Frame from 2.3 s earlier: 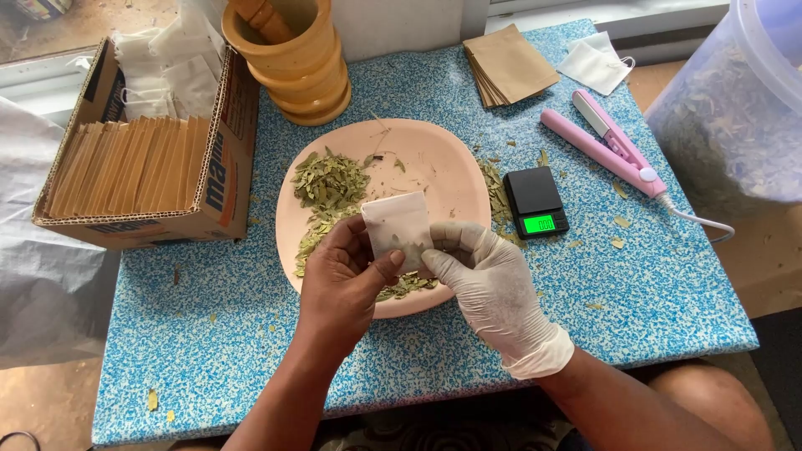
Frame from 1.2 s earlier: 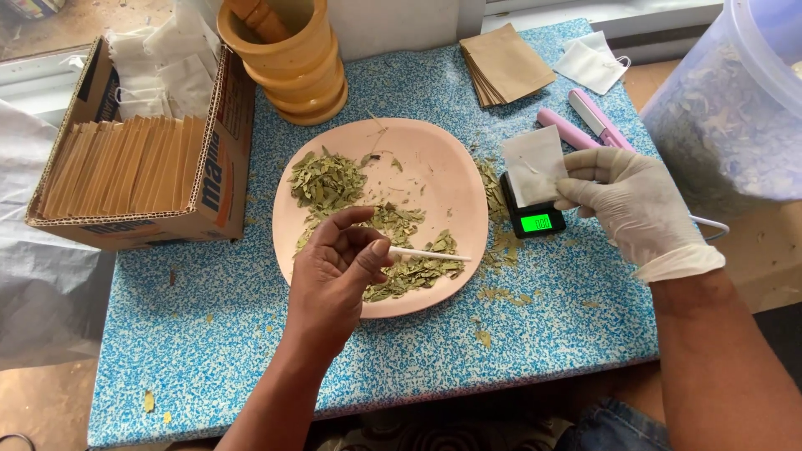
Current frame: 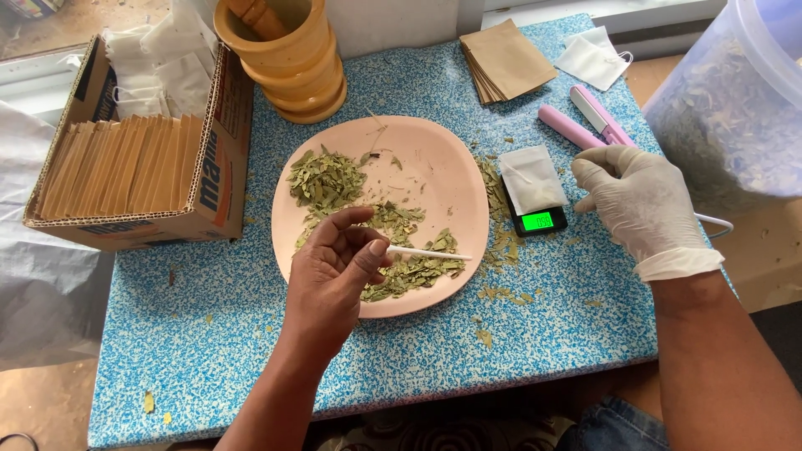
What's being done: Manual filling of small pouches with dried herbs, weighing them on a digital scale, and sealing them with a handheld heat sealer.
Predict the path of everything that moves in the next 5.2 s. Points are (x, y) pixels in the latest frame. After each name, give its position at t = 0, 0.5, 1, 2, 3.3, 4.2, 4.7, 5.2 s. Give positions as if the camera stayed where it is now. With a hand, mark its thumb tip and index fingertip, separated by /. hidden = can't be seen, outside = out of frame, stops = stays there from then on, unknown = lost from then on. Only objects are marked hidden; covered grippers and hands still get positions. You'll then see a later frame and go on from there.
white drawstring tea pouch with herbs: (531, 179) (531, 179) (531, 179) (531, 179) (484, 167) (313, 222) (352, 232) (367, 247)
white plastic spoon: (415, 252) (415, 252) (415, 252) (415, 252) (415, 252) (394, 250) (408, 196) (398, 232)
left hand: (382, 244)/(375, 217) (381, 245)/(376, 216) (382, 244)/(376, 217) (381, 246)/(377, 218) (380, 244)/(378, 218) (302, 217)/(316, 221) (337, 232)/(338, 235) (351, 238)/(356, 217)
right hand: (576, 167)/(568, 165) (577, 167)/(568, 168) (577, 167)/(567, 169) (565, 174)/(561, 169) (503, 185)/(499, 166) (404, 254)/(413, 253) (439, 211)/(442, 189) (427, 237)/(419, 220)

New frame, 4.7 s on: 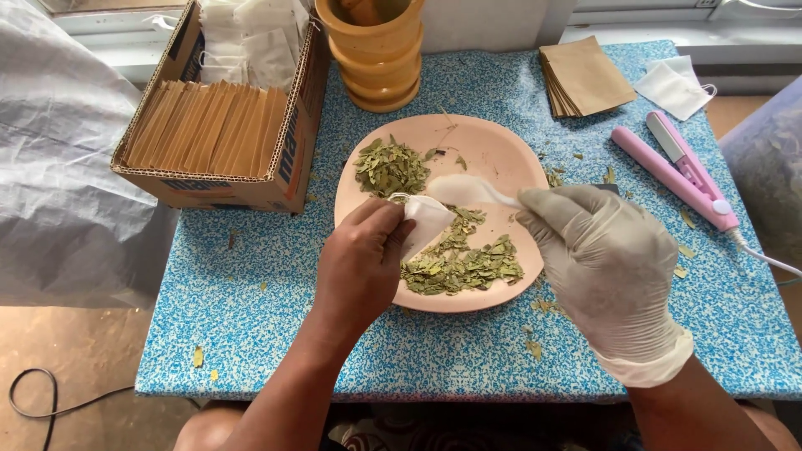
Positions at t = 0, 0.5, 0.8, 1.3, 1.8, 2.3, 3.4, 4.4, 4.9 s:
white drawstring tea pouch with herbs: (421, 223) (434, 240) (431, 218) (452, 221) (449, 220) (448, 220) (451, 226) (441, 225) (430, 219)
white plastic spoon: (489, 195) (470, 230) (491, 216) (498, 227) (498, 224) (496, 227) (497, 235) (495, 230) (496, 227)
left hand: (409, 221)/(406, 224) (422, 228)/(425, 209) (417, 245)/(412, 188) (431, 244)/(425, 203) (428, 240)/(422, 198) (426, 235)/(419, 196) (427, 236)/(422, 199) (418, 228)/(419, 197) (403, 220)/(407, 191)
right hand: (518, 215)/(527, 193) (500, 239)/(494, 221) (514, 236)/(515, 209) (510, 240)/(510, 216) (508, 239)/(509, 213) (507, 241)/(506, 221) (502, 246)/(499, 230) (512, 246)/(510, 224) (519, 242)/(513, 225)

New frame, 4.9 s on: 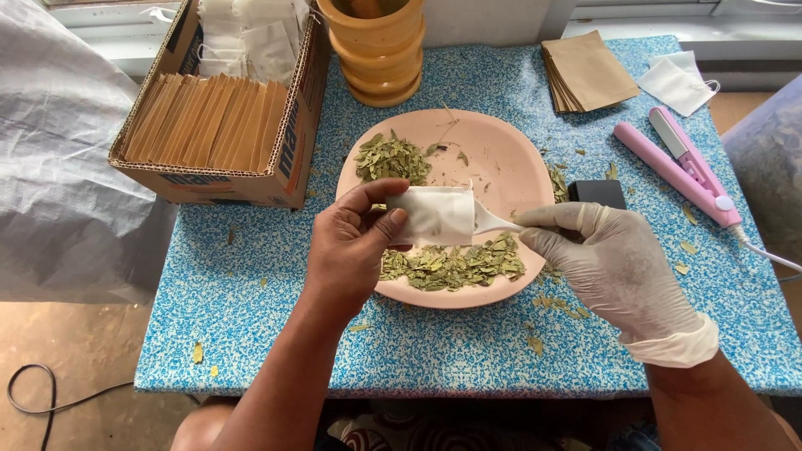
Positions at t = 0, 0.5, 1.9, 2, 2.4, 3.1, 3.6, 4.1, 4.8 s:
white drawstring tea pouch with herbs: (431, 215) (403, 194) (458, 229) (463, 235) (476, 232) (470, 235) (457, 245) (456, 252) (453, 253)
white plastic spoon: (497, 223) (502, 211) hidden hidden hidden hidden (488, 238) stops
left hand: (404, 216)/(408, 187) (380, 205)/(373, 173) (459, 237)/(463, 225) (465, 242)/(463, 233) (450, 231)/(447, 224) (452, 235)/(450, 225) (458, 238)/(454, 236) (502, 332)/(498, 256) (445, 243)/(441, 211)
right hand: (520, 238)/(514, 222) (525, 228)/(522, 212) (478, 244)/(476, 224) (491, 243)/(494, 208) (494, 229)/(484, 221) (488, 239)/(481, 217) (474, 249)/(463, 238) (478, 250)/(470, 248) (476, 250)/(469, 237)

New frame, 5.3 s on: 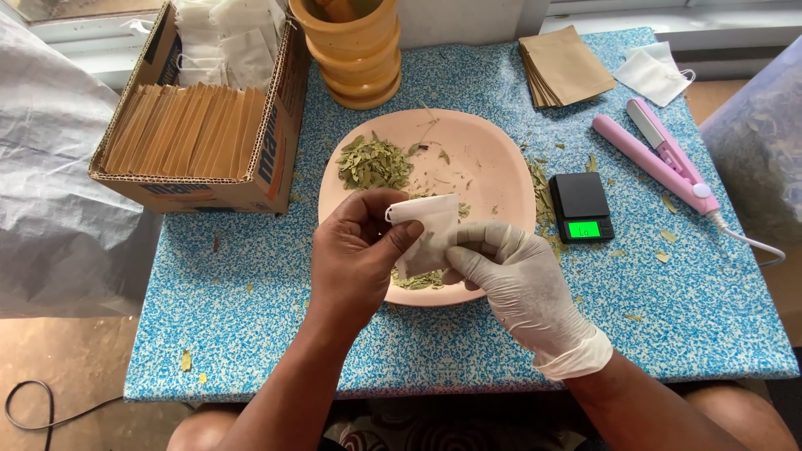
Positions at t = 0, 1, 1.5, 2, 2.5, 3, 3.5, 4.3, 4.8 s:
white drawstring tea pouch with herbs: (425, 234) (426, 215) (418, 209) (421, 213) (422, 215) (451, 224) (455, 225) (596, 167) (588, 172)
left hand: (420, 227)/(408, 201) (433, 245)/(421, 214) (427, 239)/(412, 203) (430, 243)/(416, 207) (431, 246)/(416, 209) (459, 254)/(448, 216) (465, 254)/(451, 217) (430, 231)/(426, 205) (425, 228)/(419, 203)
right hand: (448, 255)/(441, 240) (501, 228)/(492, 207) (628, 209)/(618, 194) (615, 226)/(599, 207) (612, 227)/(595, 203) (486, 249)/(479, 215) (481, 244)/(479, 219) (619, 182)/(624, 163) (611, 184)/(611, 170)

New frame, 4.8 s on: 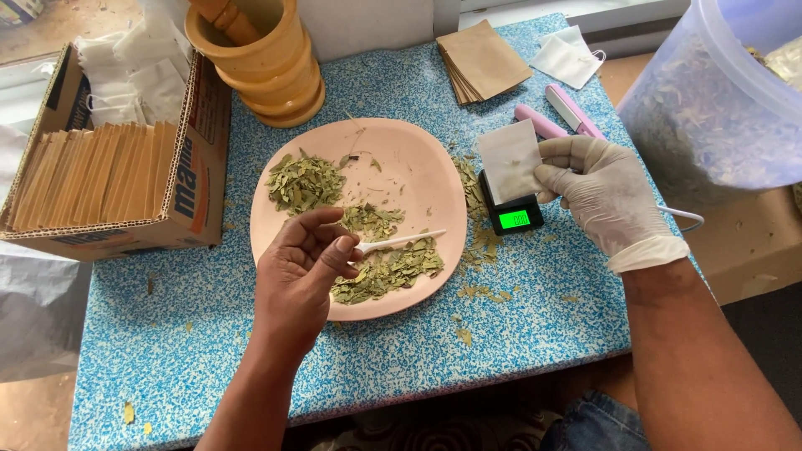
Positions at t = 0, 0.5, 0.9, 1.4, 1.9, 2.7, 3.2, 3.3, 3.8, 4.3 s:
white drawstring tea pouch with herbs: (511, 162) (509, 165) (506, 172) stops

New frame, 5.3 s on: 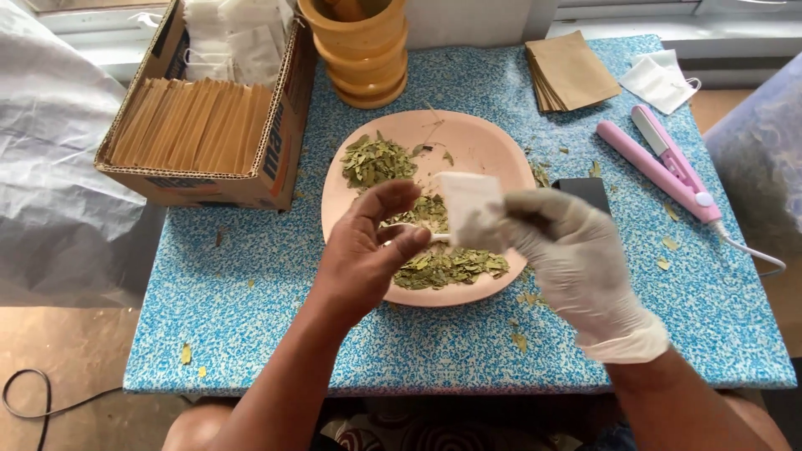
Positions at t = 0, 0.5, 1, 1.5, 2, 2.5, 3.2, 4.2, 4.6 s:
white drawstring tea pouch with herbs: (472, 210) (366, 210) (347, 208) (347, 208) (348, 208) (347, 208) (348, 208) (354, 213) (404, 240)
white plastic spoon: (435, 237) (447, 237) (456, 224) (471, 218) (470, 221) (467, 218) (442, 241) (462, 229) (492, 193)
left hand: (427, 237)/(416, 189) (370, 214)/(355, 175) (349, 214)/(333, 173) (350, 213)/(333, 173) (354, 214)/(336, 173) (353, 215)/(333, 173) (353, 214)/(335, 173) (352, 206)/(350, 197) (395, 233)/(394, 242)
right hand: (500, 229)/(500, 202) (450, 239)/(451, 215) (457, 231)/(464, 221) (481, 226)/(481, 212) (484, 233)/(479, 217) (477, 227)/(477, 214) (445, 243)/(440, 235) (466, 242)/(468, 226) (503, 216)/(503, 188)

